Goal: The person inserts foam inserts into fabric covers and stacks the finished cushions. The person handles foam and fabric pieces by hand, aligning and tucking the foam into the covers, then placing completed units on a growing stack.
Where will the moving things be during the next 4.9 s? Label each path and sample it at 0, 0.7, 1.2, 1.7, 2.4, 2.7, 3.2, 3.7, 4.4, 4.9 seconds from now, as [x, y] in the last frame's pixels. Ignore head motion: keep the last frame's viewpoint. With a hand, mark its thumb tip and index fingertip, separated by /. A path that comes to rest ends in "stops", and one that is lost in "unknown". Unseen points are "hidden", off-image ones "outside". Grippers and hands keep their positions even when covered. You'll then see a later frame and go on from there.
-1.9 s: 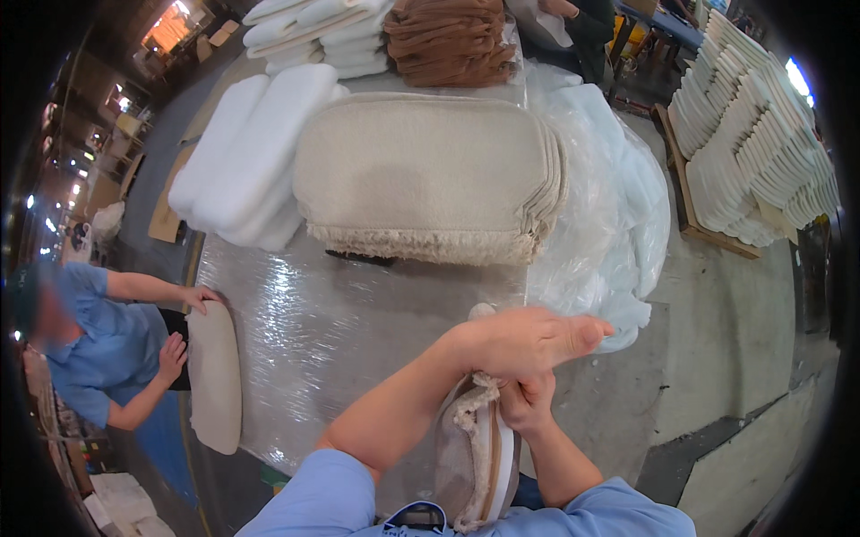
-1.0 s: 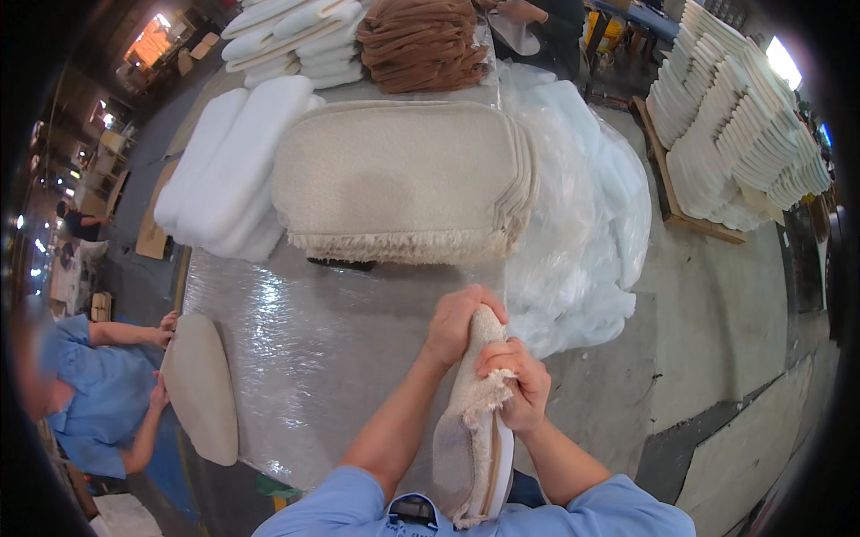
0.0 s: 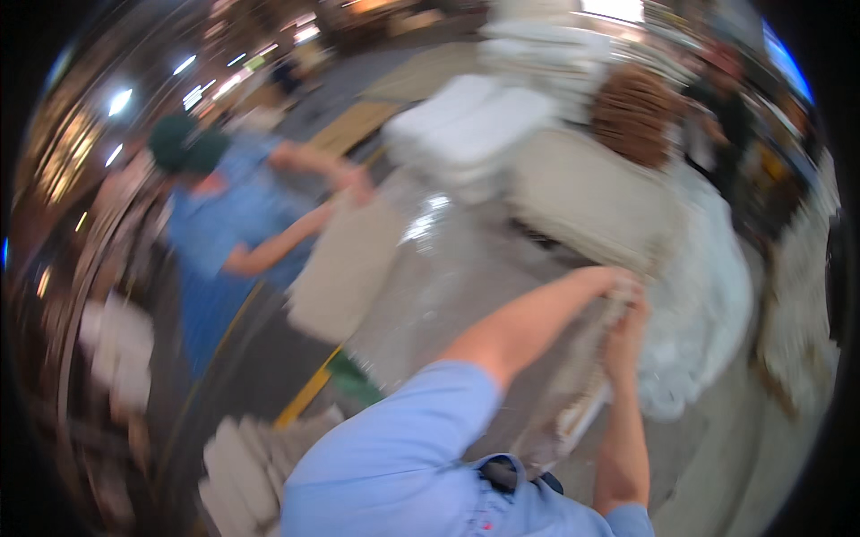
beige fabric-covered foam cushion with frayed edge: [575, 383] [573, 386] [572, 389] [560, 386] [524, 371] [524, 386] [547, 384] [562, 396] stops
left hand: [635, 306]/[631, 307] [684, 324]/[674, 306] [614, 278]/[609, 284] [568, 270]/[565, 272] [424, 336]/[440, 334] [430, 396]/[444, 384] [472, 452]/[492, 413] [575, 363]/[593, 329] [619, 321]/[622, 320] [619, 324]/[619, 325]
right hand: [613, 310]/[632, 284] [658, 332]/[676, 311] [624, 431]/[630, 422] [563, 475]/[571, 454] [629, 384]/[627, 372] [633, 349]/[631, 343] [587, 349]/[633, 337] [640, 349]/[629, 347] [621, 344]/[612, 346] [634, 306]/[625, 301]

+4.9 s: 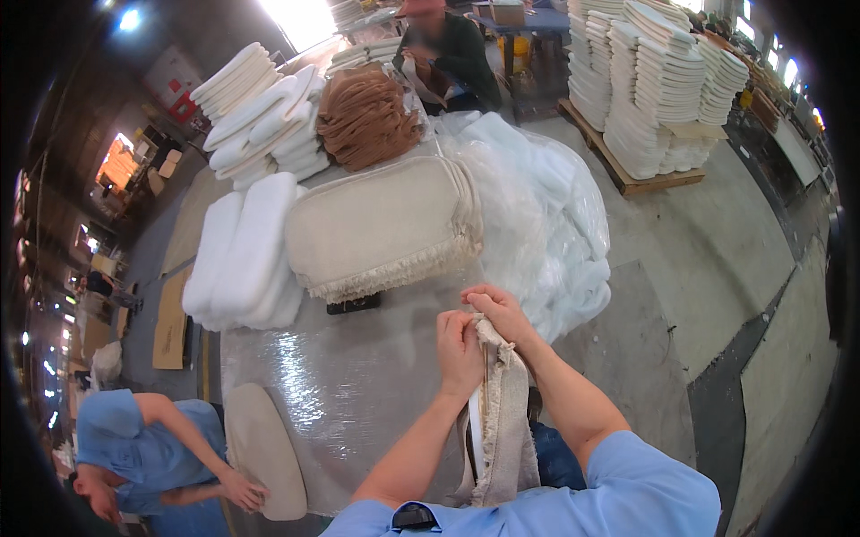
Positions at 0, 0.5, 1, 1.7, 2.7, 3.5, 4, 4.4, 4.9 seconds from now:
beige fabric-covered foam cushion with frayed edge: [497, 416] [494, 400] [489, 402] [479, 409] [475, 401] [476, 398] [467, 399] [452, 406] [454, 407]
left hand: [473, 321]/[474, 321] [478, 299]/[474, 308] [483, 309]/[447, 293] [461, 315]/[438, 297] [456, 311]/[435, 294] [450, 312]/[432, 294] [390, 481]/[400, 468] [454, 503]/[431, 473] [421, 499]/[413, 479]
right hand: [472, 291]/[461, 294] [479, 274]/[463, 292] [467, 273]/[451, 297] [453, 295]/[438, 302] [430, 289]/[427, 290] [431, 286]/[428, 290] [427, 273]/[424, 279] [434, 267]/[432, 272] [490, 277]/[481, 282]

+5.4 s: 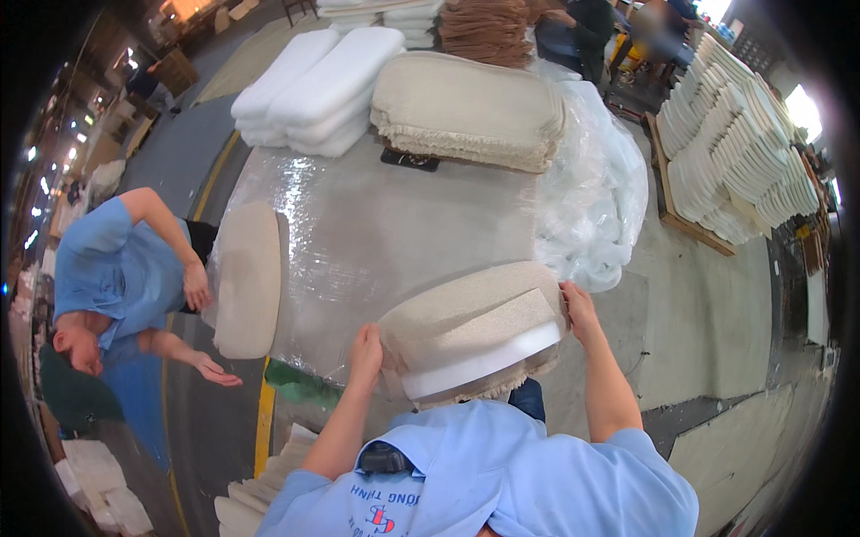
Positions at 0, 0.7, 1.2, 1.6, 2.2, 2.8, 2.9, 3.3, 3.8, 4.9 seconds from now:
beige fabric-covered foam cushion with frayed edge: [470, 332] [469, 331] [474, 377] [473, 385] [476, 374] [466, 375] [472, 377] [468, 377] [465, 328] [464, 327]
left hand: [374, 323]/[374, 322] [347, 319]/[368, 324] [387, 367]/[395, 367] [479, 339]/[471, 335] [437, 385]/[442, 367] [439, 360]/[439, 343] [437, 375]/[440, 358] [404, 360]/[397, 342] [397, 321]/[356, 282] [462, 346]/[459, 309]
right hand: [565, 278]/[554, 285] [578, 284]/[556, 285] [548, 322]/[546, 325] [505, 330]/[505, 323] [529, 373]/[525, 366] [484, 362]/[489, 350] [458, 382]/[455, 362] [515, 347]/[532, 320] [530, 302]/[565, 266] [469, 349]/[475, 309]

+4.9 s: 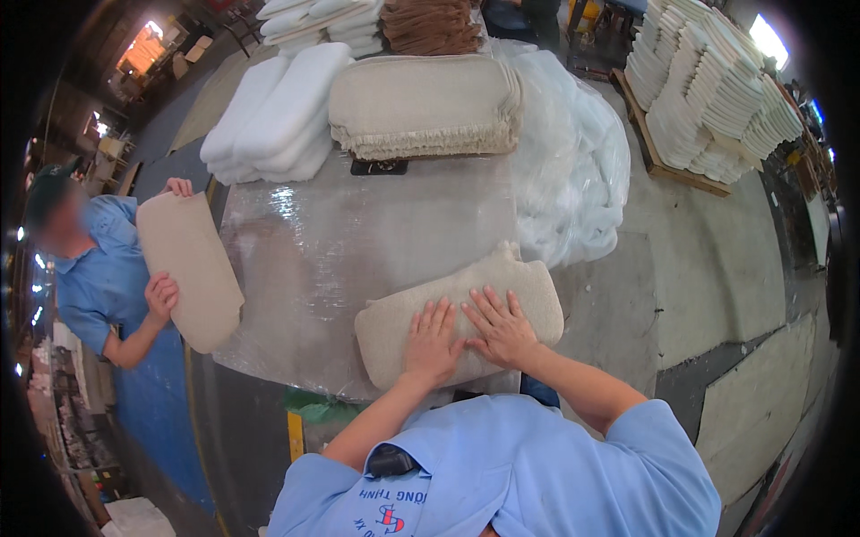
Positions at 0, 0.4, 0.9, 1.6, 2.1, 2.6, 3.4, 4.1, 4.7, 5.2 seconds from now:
beige fabric-covered foam cushion with frayed edge: [460, 320] [458, 324] [469, 327] [451, 297] [452, 314] [453, 303] [442, 305] [451, 311] [448, 308] [456, 362]
left hand: [462, 339]/[451, 303] [399, 316]/[379, 290] [375, 336]/[370, 321] [332, 303]/[354, 311] [382, 381]/[364, 355] [437, 332]/[415, 299] [389, 309]/[372, 287] [420, 268]/[417, 270] [365, 327]/[338, 311] [364, 369]/[360, 358]
right hand: [469, 340]/[468, 300] [512, 297]/[523, 258] [566, 287]/[572, 273] [681, 151]/[684, 131] [533, 295]/[542, 255] [455, 323]/[445, 292] [478, 277]/[482, 240] [473, 244]/[483, 237] [511, 274]/[528, 243] [531, 327]/[543, 309]

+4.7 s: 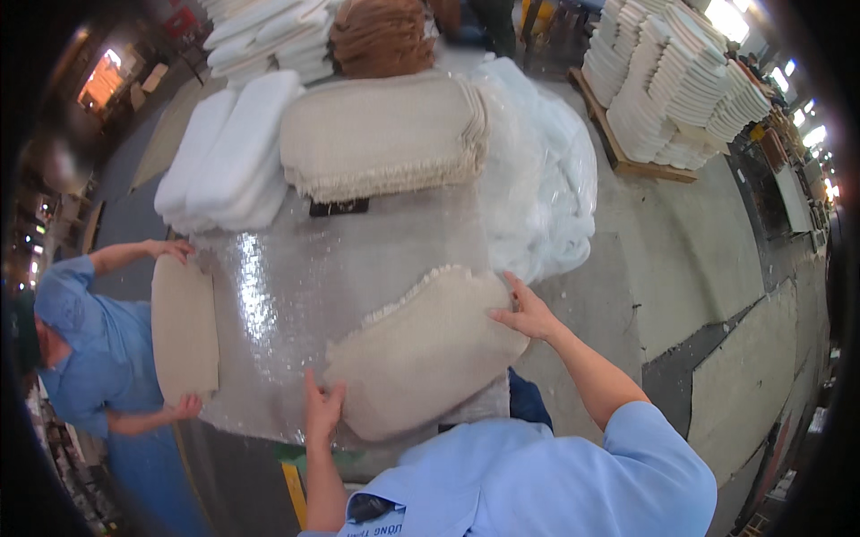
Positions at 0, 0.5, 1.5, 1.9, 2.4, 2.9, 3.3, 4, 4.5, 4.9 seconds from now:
beige fabric-covered foam cushion with frayed edge: [427, 352] [442, 406] [445, 399] [443, 406] [446, 401] [436, 409] [439, 404] [453, 397] [454, 401] [409, 343]
left hand: [346, 379]/[316, 364] [351, 423]/[345, 408] [442, 407]/[432, 383] [391, 414]/[385, 393] [382, 411]/[365, 408] [428, 418]/[422, 395] [440, 405]/[437, 382] [386, 416]/[360, 419] [371, 414]/[361, 423] [330, 370]/[334, 375]
right hand: [488, 311]/[502, 273] [515, 368]/[525, 341] [454, 384]/[451, 347] [457, 400]/[454, 366] [486, 364]/[503, 343] [455, 406]/[447, 379] [443, 398]/[438, 375] [483, 373]/[510, 333] [492, 348]/[513, 327] [441, 285]/[452, 240]

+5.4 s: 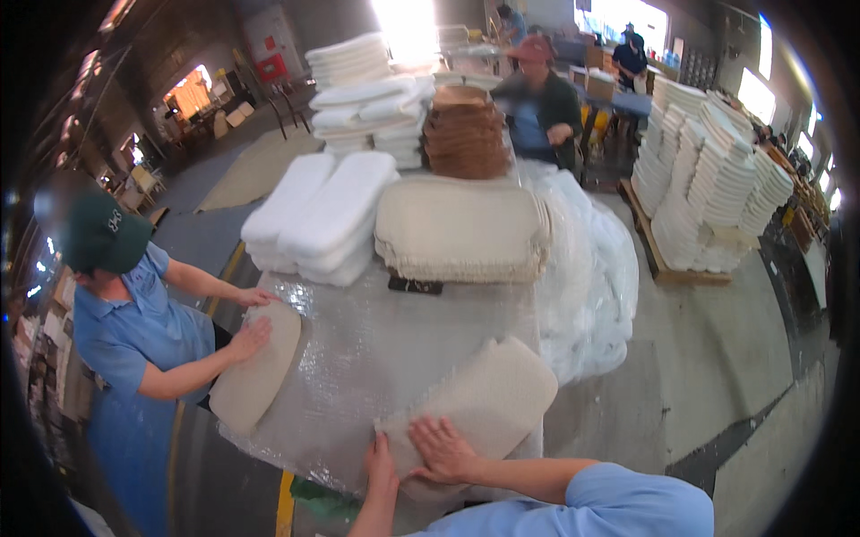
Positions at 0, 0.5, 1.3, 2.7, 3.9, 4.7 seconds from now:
beige fabric-covered foam cushion with frayed edge: [468, 416] [458, 426] [457, 432] [499, 478] hidden hidden
left hand: [379, 432]/[387, 433] [379, 431]/[383, 435] [380, 445]/[389, 455] [430, 517]/[430, 520] unknown
right hand: [412, 471]/[415, 427] [486, 382]/[487, 349] [537, 366]/[537, 363] [540, 405]/[535, 401] unknown

